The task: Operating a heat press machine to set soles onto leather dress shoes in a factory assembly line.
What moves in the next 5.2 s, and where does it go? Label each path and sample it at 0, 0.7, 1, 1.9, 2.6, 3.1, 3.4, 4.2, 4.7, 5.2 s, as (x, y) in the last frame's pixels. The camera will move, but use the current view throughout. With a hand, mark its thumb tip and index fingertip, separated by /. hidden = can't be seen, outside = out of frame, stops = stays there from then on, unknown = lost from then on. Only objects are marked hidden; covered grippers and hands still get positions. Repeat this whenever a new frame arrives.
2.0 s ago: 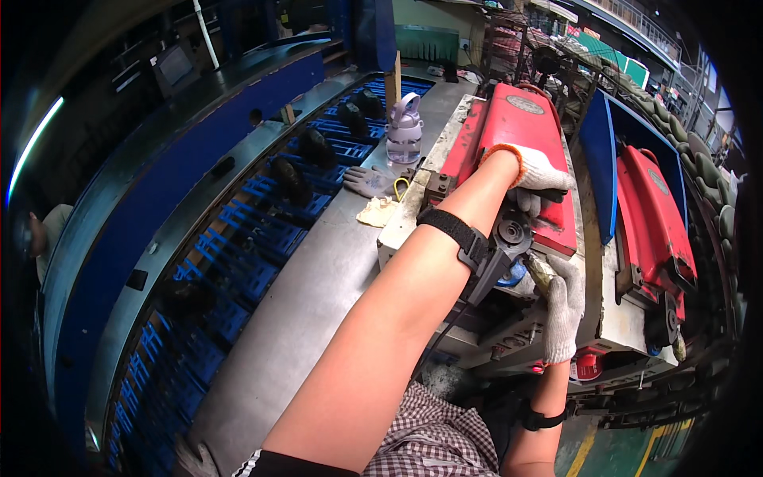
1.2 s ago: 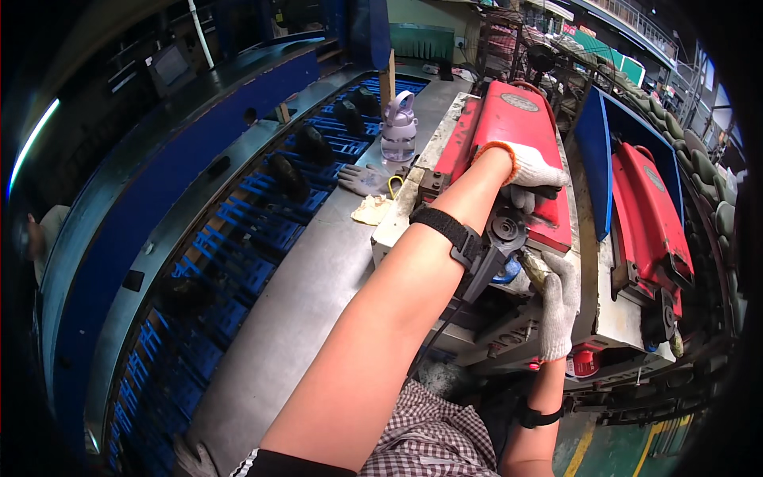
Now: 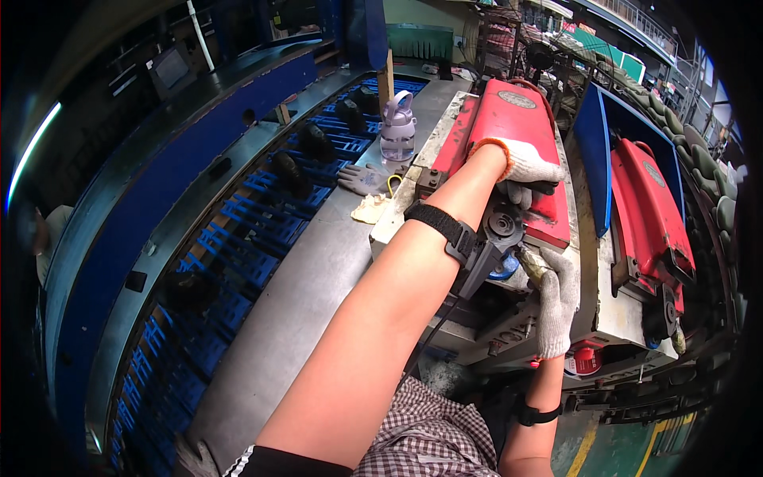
red press lid with black handle: (650, 207) (650, 207) (650, 207) (650, 207) (650, 207) (650, 207) (650, 207) (718, 198) (717, 171) (717, 171)
black leather dress shoe: hidden hidden hidden hidden hidden hidden hidden (646, 235) (650, 244) (600, 252)
left hand: (561, 175)/(544, 194) (561, 176)/(544, 194) (559, 176)/(541, 194) (563, 176)/(543, 194) (556, 166)/(528, 177) (555, 166)/(529, 178) (591, 199)/(587, 166) (698, 195)/(702, 170) (666, 216)/(658, 153) (569, 262)/(589, 239)
right hand: (548, 274)/(545, 253) (548, 273)/(546, 253) (547, 273)/(544, 253) (658, 299)/(658, 287) (682, 310)/(680, 310) (683, 310)/(680, 310) (680, 310)/(676, 313) (664, 254)/(674, 242) (681, 235)/(670, 240) (636, 304)/(598, 285)

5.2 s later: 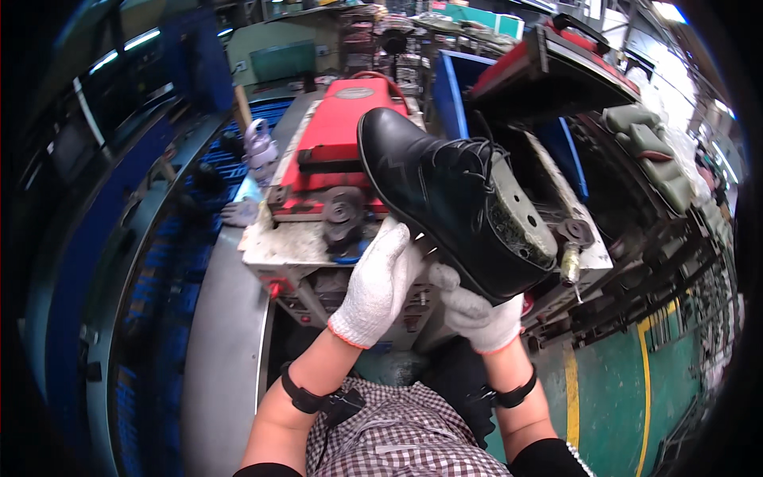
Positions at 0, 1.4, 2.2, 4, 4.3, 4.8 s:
red press lid with black handle: (554, 72) (554, 72) (554, 72) (554, 72) (559, 81) (590, 111)
black leather dress shoe: (453, 203) (172, 265) (170, 247) stops
black leather dress shoe: (134, 346) (134, 346) (139, 331) (527, 163) (519, 157) (550, 164)
left hand: (399, 224)/(425, 195) (176, 259)/(172, 258) (132, 308)/(146, 334) (558, 51)/(534, 4) (582, 22)/(564, 3) (579, 65)/(570, 61)
right hand: (505, 237)/(445, 234) (426, 232)/(418, 219) (444, 227)/(437, 216) (521, 177)/(522, 149) (519, 187)/(515, 155) (552, 230)/(550, 200)

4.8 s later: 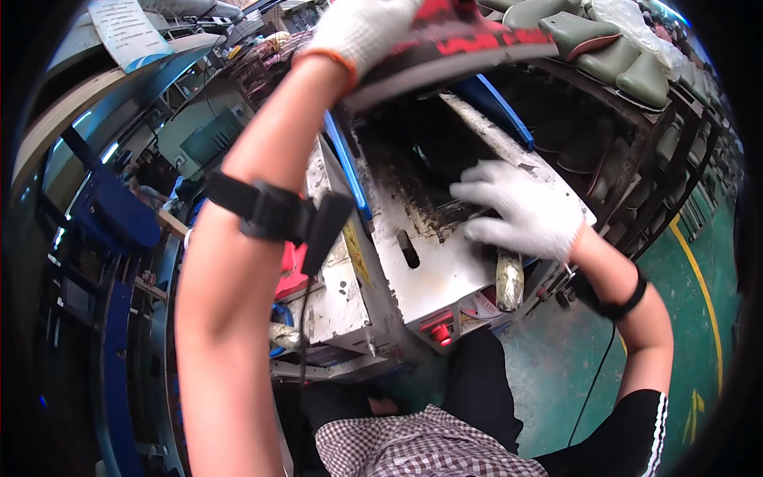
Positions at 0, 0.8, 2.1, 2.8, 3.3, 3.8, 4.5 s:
red press lid with black handle: (447, 42) (433, 120) (367, 157) stops
cam latch with taped lever: (509, 268) (534, 223) (446, 331) stops
left hand: outside (490, 165)/(475, 164) (337, 383)/(340, 383) (339, 388)/(339, 384) (354, 400)/(349, 387) (362, 402)/(357, 391) (353, 395)/(348, 386)
right hand: (470, 231)/(456, 190) (577, 206)/(576, 186) (499, 181)/(488, 141) (497, 176)/(486, 138) unknown

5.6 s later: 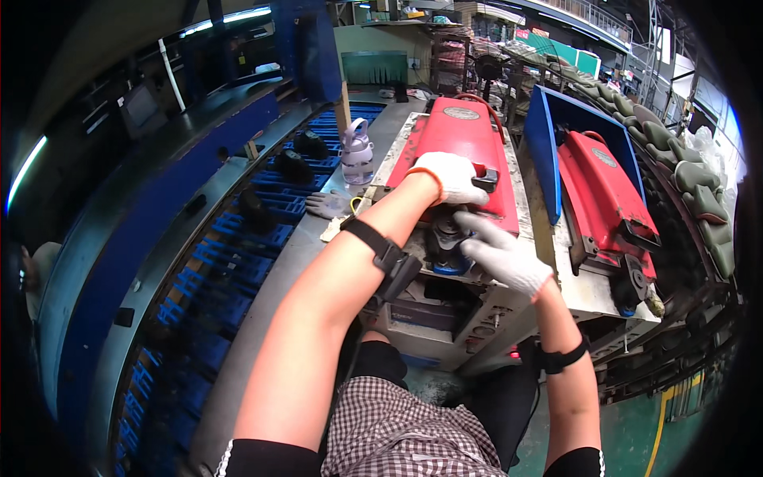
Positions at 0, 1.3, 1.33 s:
right hand: (474, 244)/(466, 215) (468, 252)/(454, 232) (469, 252)/(454, 232)

